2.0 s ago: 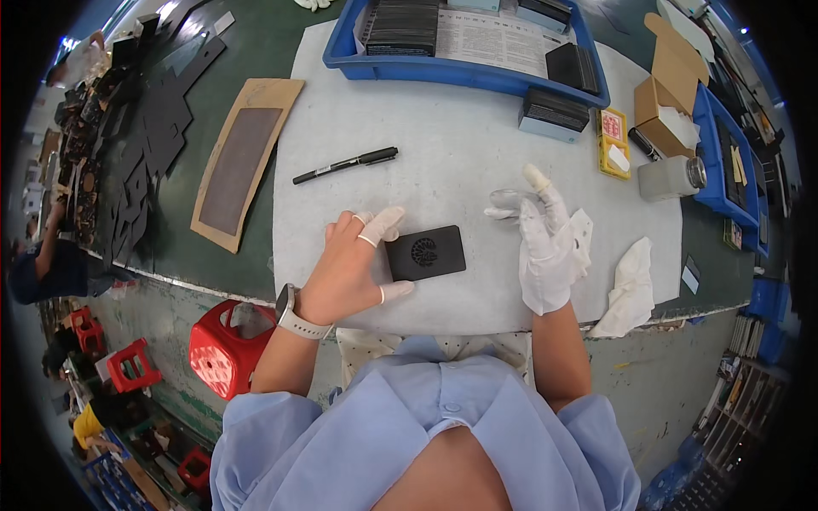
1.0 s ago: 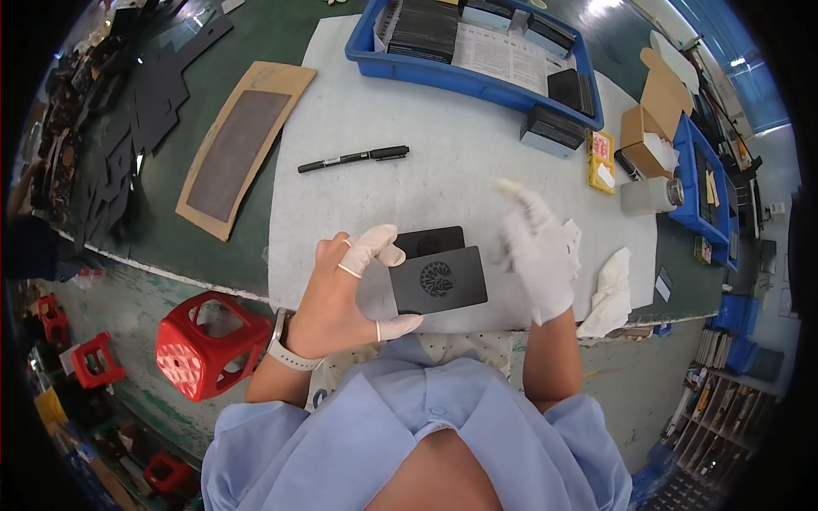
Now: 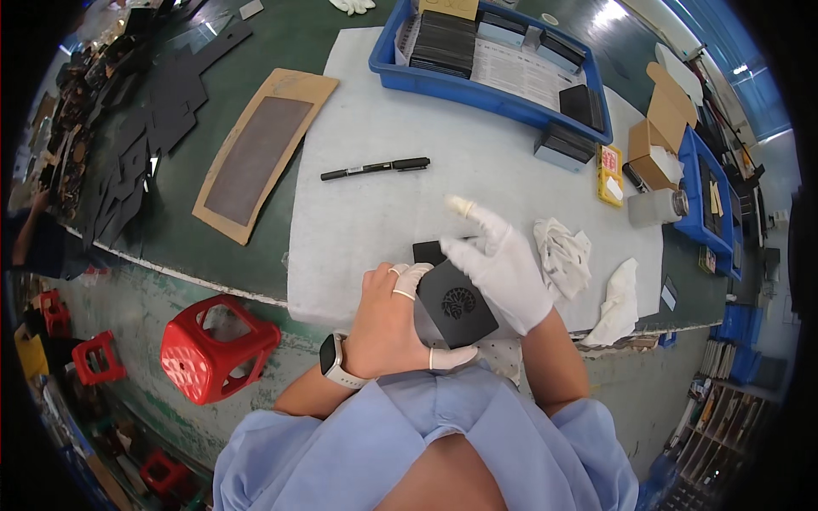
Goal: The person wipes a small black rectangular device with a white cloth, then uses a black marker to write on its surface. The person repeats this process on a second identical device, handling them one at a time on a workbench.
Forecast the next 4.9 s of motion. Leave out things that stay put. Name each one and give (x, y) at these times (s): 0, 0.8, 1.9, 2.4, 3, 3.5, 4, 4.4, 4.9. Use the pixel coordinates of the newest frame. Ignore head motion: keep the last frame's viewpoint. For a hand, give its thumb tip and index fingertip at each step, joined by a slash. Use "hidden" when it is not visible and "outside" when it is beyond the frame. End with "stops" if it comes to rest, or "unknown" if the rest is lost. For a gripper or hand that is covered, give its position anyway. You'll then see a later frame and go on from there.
black card with round logo and light-blue striped back: (456, 304) (445, 267) (465, 245) (450, 268) (459, 307) (449, 293) (434, 297) (454, 302) (443, 280)
left hand: (465, 350)/(433, 270) (457, 310)/(424, 243) (452, 305)/(408, 231) (455, 310)/(429, 239) (453, 346)/(455, 282) (451, 328)/(432, 252) (437, 319)/(425, 255) (458, 329)/(451, 261) (432, 315)/(427, 257)
right hand: (450, 245)/(454, 206) (484, 232)/(487, 201) (503, 230)/(507, 197) (446, 266)/(454, 230) (467, 264)/(467, 221) (459, 255)/(455, 217) (483, 225)/(481, 203) (458, 254)/(453, 222) (441, 240)/(432, 214)

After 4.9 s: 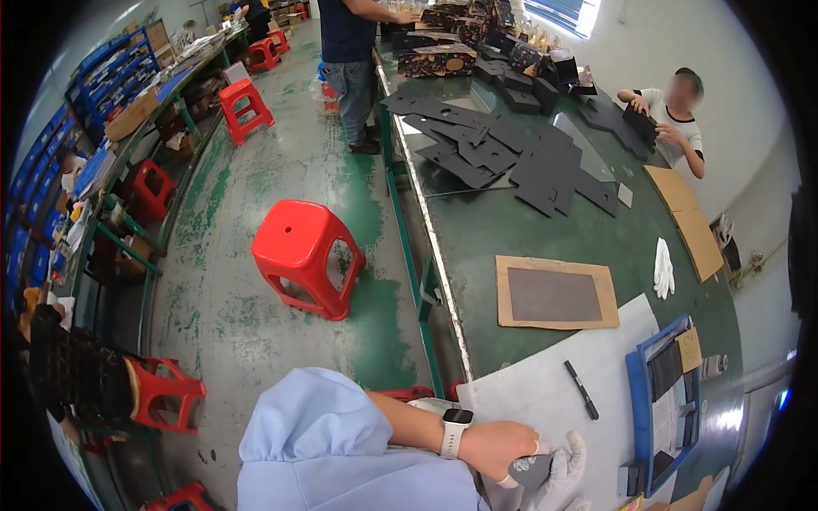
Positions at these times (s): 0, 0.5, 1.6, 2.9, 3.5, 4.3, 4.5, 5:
black card with round logo and light-blue striped back: (532, 470) (521, 470) (505, 455) (529, 445) (526, 440) (521, 413) stops
left hand: (509, 478)/(547, 454) (501, 479)/(539, 453) (490, 469)/(532, 434) (495, 457)/(532, 410) (493, 451)/(526, 406) (501, 412)/(531, 383) (510, 420)/(539, 396) (518, 457)/(547, 444)
right hand: (558, 454)/(565, 438) (548, 461)/(557, 439) (560, 441)/(567, 429) (576, 458)/(595, 450) (568, 461)/(585, 451) outside outside outside

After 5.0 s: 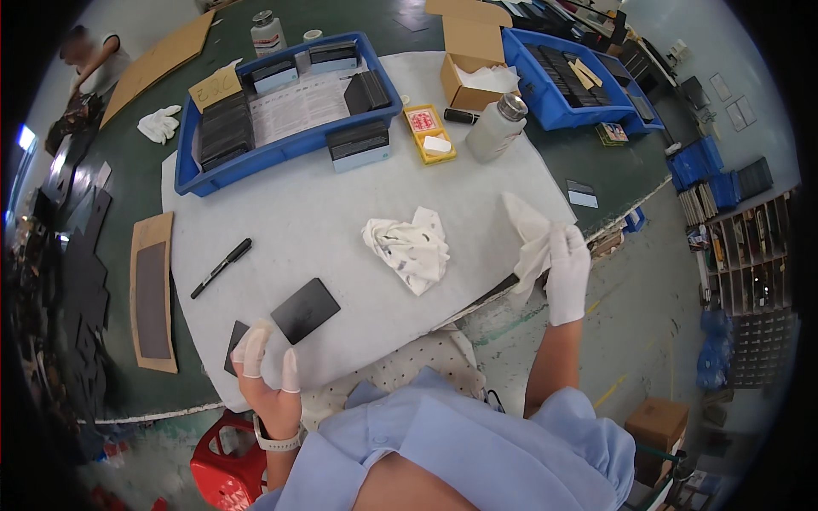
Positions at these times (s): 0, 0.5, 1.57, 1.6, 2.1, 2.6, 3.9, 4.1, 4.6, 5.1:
white cloth with dark ink stains: (408, 249) (408, 249) (441, 297) (437, 297) (414, 297) (330, 309) (452, 245) (474, 229) (509, 225) (444, 238)
plain white cloth: (528, 243) (505, 224) hidden hidden hidden hidden hidden hidden hidden hidden
left hand: (287, 357)/(262, 331) (299, 359)/(275, 333) (390, 286)/(413, 282) (398, 289)/(422, 293) (347, 305)/(338, 297) (316, 276)/(297, 257) (306, 251)/(333, 242) (394, 292)/(390, 247) (417, 281)/(413, 257) (275, 210)/(298, 193)
right hand: (552, 231)/(544, 234) (486, 224)/(499, 205) (434, 258)/(433, 252) (430, 254)/(432, 248) (433, 238)/(434, 227) (416, 275)/(408, 182) (530, 194)/(473, 171) (539, 192)/(480, 171) (593, 178)/(544, 153) (587, 254)/(551, 226)

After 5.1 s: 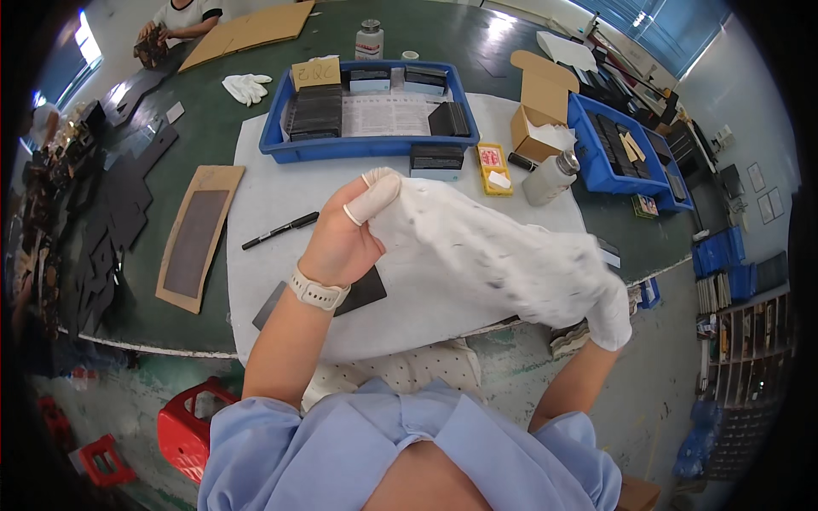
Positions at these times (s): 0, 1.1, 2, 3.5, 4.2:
white cloth with dark ink stains: (496, 253) (478, 277) (596, 216) (541, 238) (547, 234)
left hand: (383, 183)/(403, 177) (455, 229)/(451, 219) (249, 303)/(235, 286) (222, 327)/(208, 314) (230, 322)/(217, 312)
right hand: (607, 292)/(580, 268) (504, 278)/(483, 279) (588, 175)/(575, 167) (530, 192)/(516, 185) (536, 192)/(521, 183)

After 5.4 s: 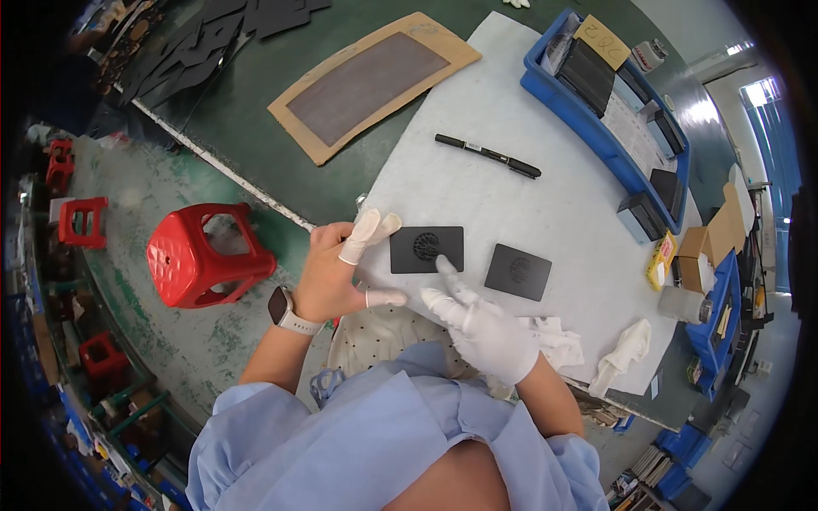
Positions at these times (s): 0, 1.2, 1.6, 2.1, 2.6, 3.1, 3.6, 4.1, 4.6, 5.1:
black card with round logo and light-blue striped back: (427, 249) (420, 251) (407, 255) (412, 255) (414, 257) (414, 257) (414, 266) (411, 273) stops
white cloth with dark ink stains: (552, 341) (519, 341) (555, 345) (541, 339) (535, 332) (535, 329) (530, 330) (526, 324) (532, 321) (522, 313)
left hand: (397, 299)/(380, 212) (436, 290)/(426, 194) (377, 304)/(354, 219) (389, 303)/(375, 232) (385, 301)/(385, 245) (384, 301)/(385, 245) (366, 293)/(389, 248) (379, 298)/(391, 248) (377, 294)/(389, 250) (370, 294)/(389, 243)
right hand: (454, 318)/(423, 296) (534, 313)/(535, 283) (492, 329)/(488, 300) (450, 314)/(424, 279) (433, 311)/(412, 278) (433, 320)/(408, 285) (423, 322)/(398, 289) (428, 331)/(397, 310) (426, 312)/(402, 285) (415, 322)/(382, 300)

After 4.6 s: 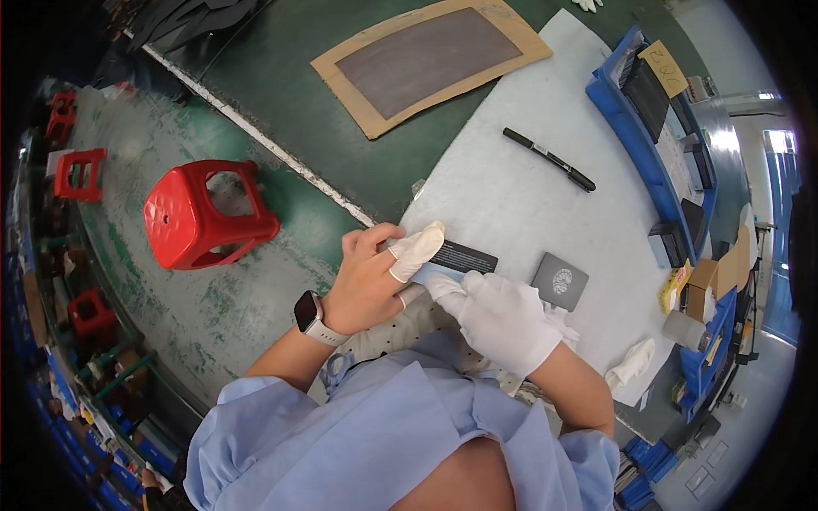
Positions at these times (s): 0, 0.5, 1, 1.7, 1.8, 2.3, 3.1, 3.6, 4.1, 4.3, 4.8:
black card with round logo and light-blue striped back: (456, 268) (453, 272) (453, 269) (463, 263) (471, 260) (546, 305) (549, 263) (534, 311) (533, 334) (532, 342) (536, 318)
white cloth with dark ink stains: (559, 328) (553, 321) (547, 323) (614, 305) (623, 313) stops
left hand: (410, 285)/(436, 242) (402, 283)/(439, 236) (409, 291)/(435, 234) (434, 296)/(426, 204) (441, 297)/(431, 202) (505, 336)/(521, 248) (516, 331)/(515, 257) (519, 337)/(542, 277) (511, 360)/(544, 306) (513, 366)/(545, 313) (521, 338)/(543, 278)
right hand: (464, 310)/(442, 280) (453, 321)/(421, 294) (448, 319)/(425, 292) (632, 332)/(643, 306) (647, 325)/(659, 303) (600, 287)/(621, 253) (576, 279)/(597, 254) (580, 280)/(589, 247) (576, 291)/(578, 257) (567, 292)/(563, 259) (569, 288)/(575, 253)

